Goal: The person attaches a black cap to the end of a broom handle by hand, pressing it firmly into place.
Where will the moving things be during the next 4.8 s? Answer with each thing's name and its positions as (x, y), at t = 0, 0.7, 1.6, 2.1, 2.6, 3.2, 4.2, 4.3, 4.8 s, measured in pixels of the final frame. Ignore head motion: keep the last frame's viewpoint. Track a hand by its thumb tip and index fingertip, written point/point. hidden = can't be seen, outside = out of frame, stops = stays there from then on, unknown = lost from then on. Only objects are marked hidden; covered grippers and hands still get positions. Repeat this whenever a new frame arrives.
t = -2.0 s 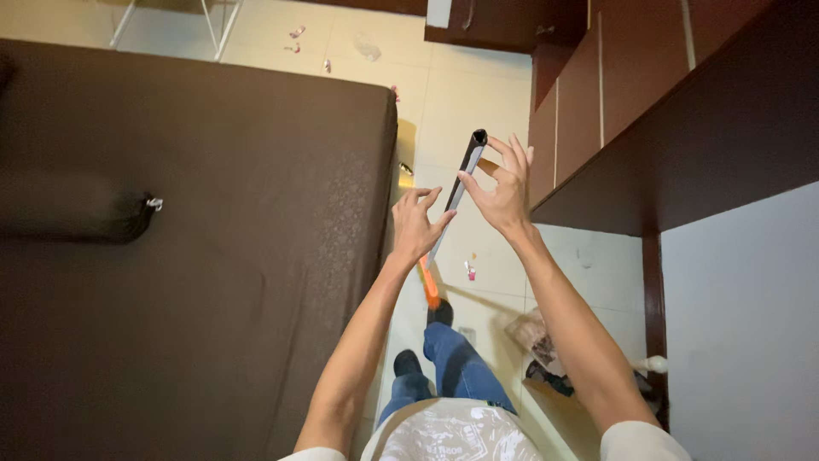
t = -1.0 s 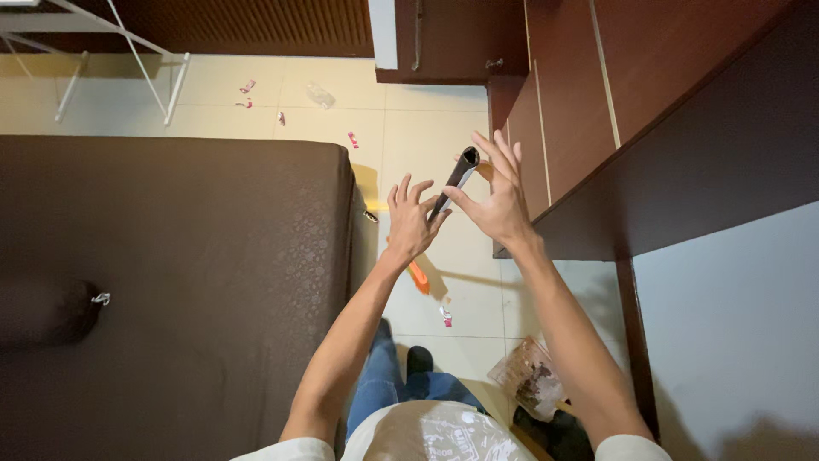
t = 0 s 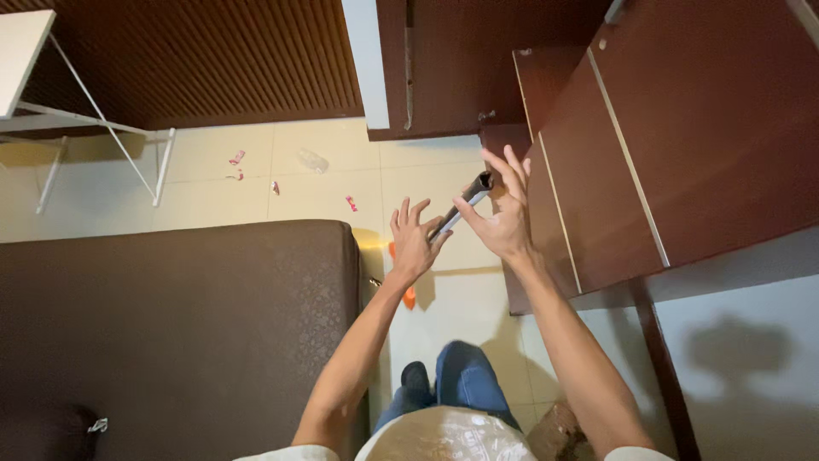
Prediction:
broom with orange head and black grip: (439, 228) (422, 117) (307, 59) (255, 42) (219, 22) (170, 32) (76, 36) (70, 35) (32, 45)
left hand: (453, 233)/(445, 219) (429, 132)/(423, 121) (314, 76)/(307, 63) (264, 61)/(257, 51) (232, 44)/(222, 38) (187, 53)/(175, 47) (96, 63)/(88, 54) (87, 61)/(79, 52) (51, 67)/(43, 60)
right hand: (457, 201)/(468, 191) (443, 93)/(448, 86) (321, 29)/(322, 21) (267, 5)/outside outside outside outside (60, 0)/outside (30, 13)/(18, 6)

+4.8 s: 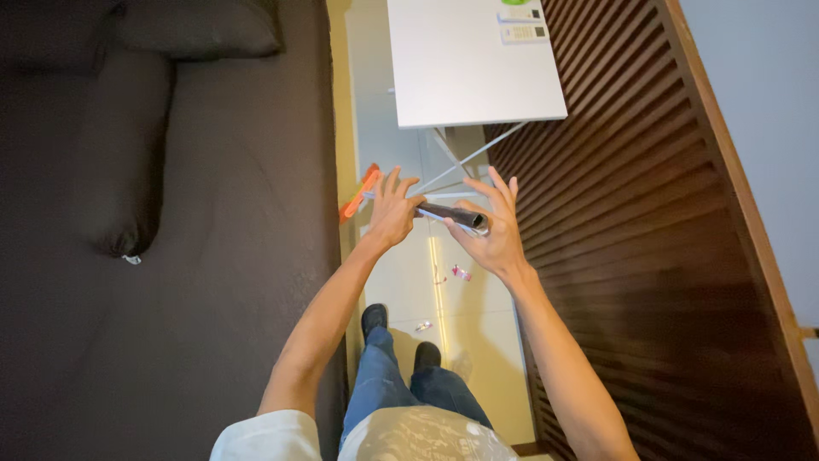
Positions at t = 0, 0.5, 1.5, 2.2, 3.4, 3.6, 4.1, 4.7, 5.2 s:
broom with orange head and black grip: (425, 209) (389, 149) (381, 146) (363, 146) (399, 227) (402, 231) (391, 208) (368, 160) (369, 172)
left hand: (420, 210)/(429, 198) (388, 160)/(397, 147) (387, 163)/(390, 146) (374, 177)/(377, 156) (419, 256)/(418, 236) (424, 259)/(423, 237) (406, 234)/(412, 217) (379, 187)/(385, 170) (378, 203)/(386, 184)
right hand: (448, 225)/(455, 210) (397, 157)/(405, 144) (381, 151)/(382, 136) (368, 165)/(372, 152) (421, 259)/(429, 240) (428, 266)/(437, 247) (416, 243)/(420, 229) (381, 191)/(384, 177) (378, 206)/(389, 194)

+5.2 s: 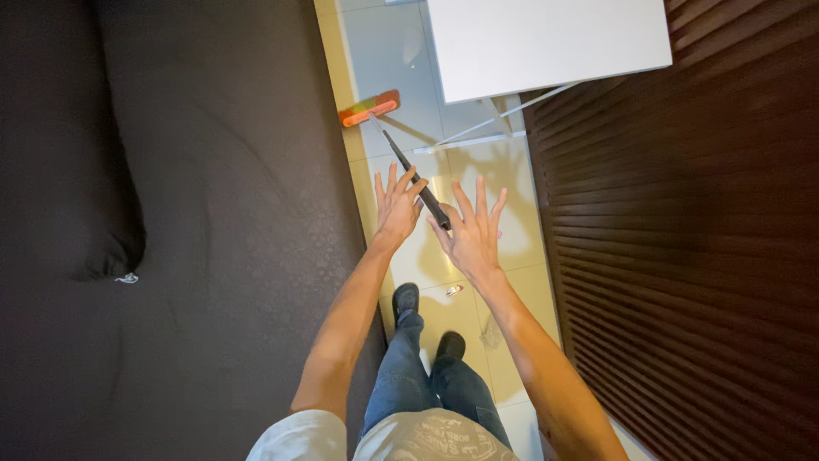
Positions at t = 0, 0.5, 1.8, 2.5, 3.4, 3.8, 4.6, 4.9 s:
broom with orange head and black grip: (408, 169) (441, 232) (443, 225) (434, 199) (498, 302) (534, 357) (513, 343) (484, 296)
left hand: (420, 202)/(428, 178) (456, 257)/(462, 234) (458, 243)/(465, 226) (447, 226)/(457, 211) (504, 313)/(514, 299) (540, 364)/(551, 346) (503, 332)/(521, 325) (481, 305)/(498, 293)
right hand: (430, 222)/(442, 205) (473, 280)/(484, 264) (479, 277)/(486, 262) (464, 252)/(476, 238) (534, 349)/(545, 338) (572, 406)/(585, 394) (531, 380)/(546, 367) (503, 349)/(517, 331)

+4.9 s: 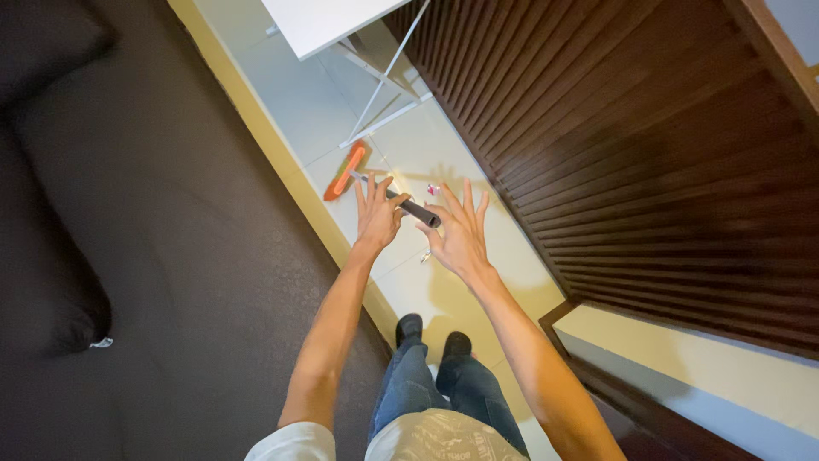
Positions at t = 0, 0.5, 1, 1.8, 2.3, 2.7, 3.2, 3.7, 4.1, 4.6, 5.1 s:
broom with orange head and black grip: (392, 196) (426, 203) (505, 233) (516, 259) (423, 220) (364, 195) (358, 199) (375, 205) (418, 231) (478, 270) (491, 290)
left hand: (401, 213)/(411, 195) (440, 221)/(446, 205) (520, 248)/(523, 233) (510, 263)/(520, 250) (430, 228)/(439, 215) (376, 209)/(387, 192) (378, 215)/(381, 195) (395, 222)/(399, 200) (439, 243)/(442, 221) (495, 281)/(494, 257) (497, 294)/(499, 276)
right hand: (419, 228)/(426, 208) (467, 235)/(472, 220) (553, 265)/(558, 251) (549, 281)/(556, 263) (460, 251)/(465, 231) (401, 231)/(405, 211) (392, 226)/(397, 209) (414, 231)/(421, 218) (461, 255)/(469, 241) (523, 298)/(530, 281) (523, 315)/(530, 298)

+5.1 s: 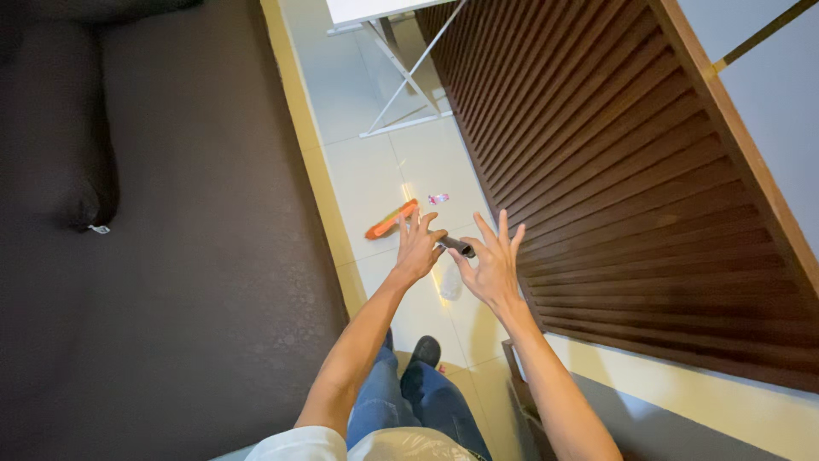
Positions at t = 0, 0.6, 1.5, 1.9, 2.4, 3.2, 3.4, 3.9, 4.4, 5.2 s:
broom with orange head and black grip: (434, 237) (397, 204) (422, 133) (416, 124) (411, 129) (455, 183) (475, 205) (496, 216) (483, 145) (465, 110)
left hand: (442, 251)/(448, 235) (408, 222)/(418, 201) (433, 165)/(440, 149) (426, 152)/(432, 143) (416, 156)/(431, 144) (463, 209)/(475, 198) (482, 231)/(496, 216) (495, 226)/(506, 218) (483, 166)/(497, 159) (466, 142)/(480, 128)
right hand: (451, 254)/(462, 242) (408, 231)/(419, 215) (443, 171)/(453, 156) (432, 155)/(441, 143) (420, 155)/(434, 149) (469, 214)/(482, 208) (493, 236)/(504, 229) (509, 231)/(522, 225) (494, 169)/(508, 161) (473, 134)/(485, 128)

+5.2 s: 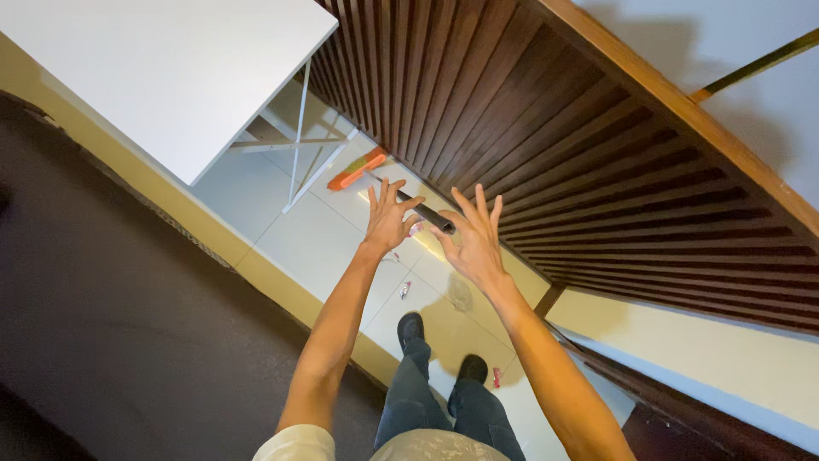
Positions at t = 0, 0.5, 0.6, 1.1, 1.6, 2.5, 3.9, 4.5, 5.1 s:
broom with orange head and black grip: (403, 197) (407, 200) (409, 202) (446, 225) (495, 264) (480, 310) (315, 286) (239, 248) (231, 249)
left hand: (421, 220)/(426, 196) (426, 222)/(432, 204) (430, 225)/(433, 206) (462, 242)/(468, 224) (509, 274)/(512, 255) (473, 308)/(483, 291) (344, 283)/(339, 262) (276, 256)/(274, 235) (270, 261)/(263, 238)
right hand: (434, 232)/(441, 215) (438, 234)/(448, 218) (441, 237)/(451, 223) (483, 259)/(491, 244) (536, 296)/(543, 278) (496, 336)/(503, 316) (384, 308)/(377, 288) (296, 277)/(292, 260) (273, 275)/(273, 257)

